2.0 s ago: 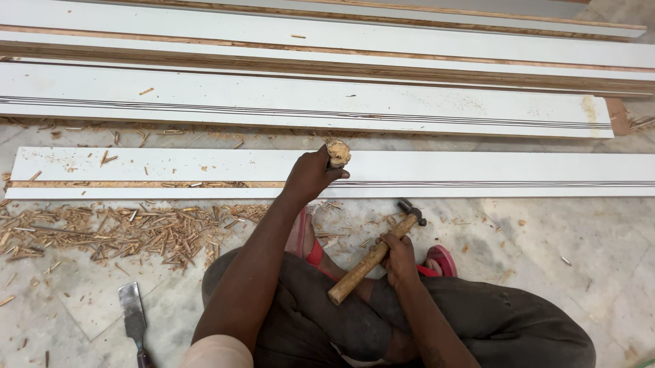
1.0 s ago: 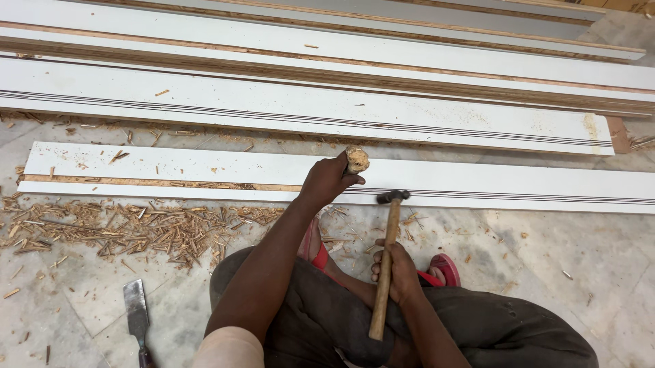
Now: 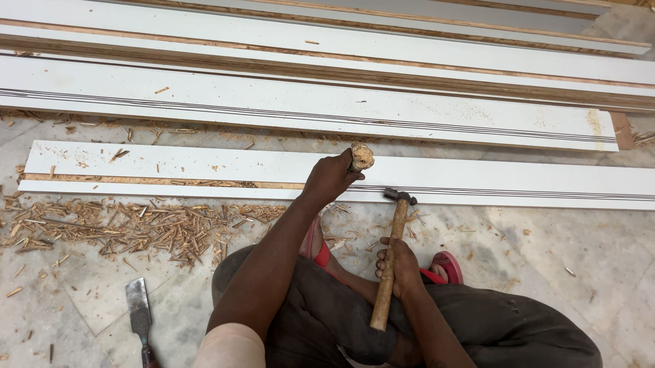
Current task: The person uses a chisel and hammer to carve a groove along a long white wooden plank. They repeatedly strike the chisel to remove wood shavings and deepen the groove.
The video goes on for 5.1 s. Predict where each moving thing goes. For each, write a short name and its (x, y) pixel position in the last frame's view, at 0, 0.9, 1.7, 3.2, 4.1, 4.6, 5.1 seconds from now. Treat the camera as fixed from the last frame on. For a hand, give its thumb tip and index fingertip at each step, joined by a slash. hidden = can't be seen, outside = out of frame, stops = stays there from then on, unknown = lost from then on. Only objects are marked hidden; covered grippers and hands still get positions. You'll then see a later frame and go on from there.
ball-peen hammer with wooden handle: (392, 254) (425, 218) (654, 323) (572, 222) (482, 233) (409, 242) (422, 244)
chisel with frayed pale wooden handle: (358, 162) (361, 165) (361, 162) (368, 170) (358, 173) (314, 150) (345, 159)
left hand: (364, 177)/(353, 160) (364, 178)/(355, 174) (360, 175)/(357, 170) (359, 184)/(355, 176) (348, 186)/(343, 178) (314, 164)/(307, 152) (346, 174)/(332, 168)
right hand: (394, 236)/(382, 241) (407, 268)/(407, 256) (527, 284)/(534, 274) (487, 276)/(481, 279) (442, 275)/(442, 272) (394, 276)/(392, 278) (406, 277)/(404, 279)

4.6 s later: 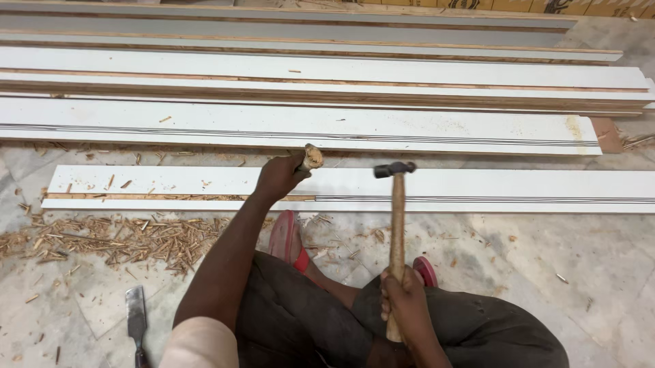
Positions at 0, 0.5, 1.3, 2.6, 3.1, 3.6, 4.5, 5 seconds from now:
ball-peen hammer with wooden handle: (397, 242) (409, 244) (401, 237) (393, 252) (391, 251) (389, 251) (419, 198) (448, 213)
chisel with frayed pale wooden handle: (310, 162) (339, 169) (344, 175) (321, 167) (327, 172) (326, 172) (330, 173) (343, 178)
left hand: (310, 174)/(304, 164) (340, 182)/(328, 177) (342, 188)/(334, 181) (328, 178)/(318, 171) (333, 183)/(324, 178) (333, 183)/(324, 177) (335, 185)/(325, 183) (340, 191)/(331, 186)
right hand: (383, 275)/(383, 278) (395, 276)/(394, 278) (387, 273)/(388, 274) (378, 275)/(379, 278) (378, 276)/(379, 280) (376, 277)/(378, 282) (405, 264)/(412, 263) (417, 261)/(419, 259)

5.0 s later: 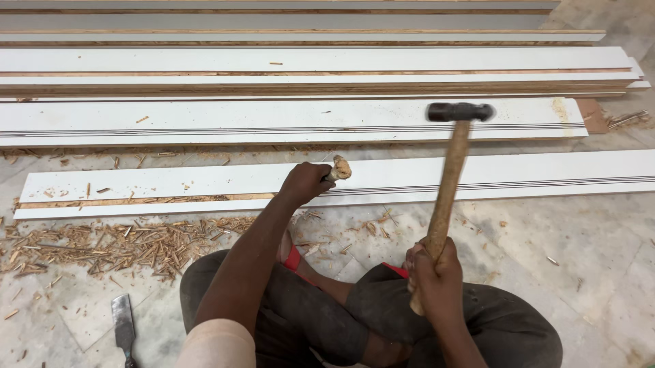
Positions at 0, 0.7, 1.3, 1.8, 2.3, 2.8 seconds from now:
ball-peen hammer with wooden handle: (444, 202) (388, 243) (385, 241) (391, 213) (576, 247) (547, 173)
chisel with frayed pale wooden handle: (337, 172) (330, 156) (337, 161) (339, 159) stops
left hand: (334, 185)/(326, 180) (336, 172)/(327, 166) (341, 175)/(333, 169) stops
right hand: (415, 252)/(416, 250) (377, 265)/(381, 270) (375, 263)/(379, 270) (379, 258)/(383, 258) (484, 239)/(487, 238) (476, 235)/(480, 235)

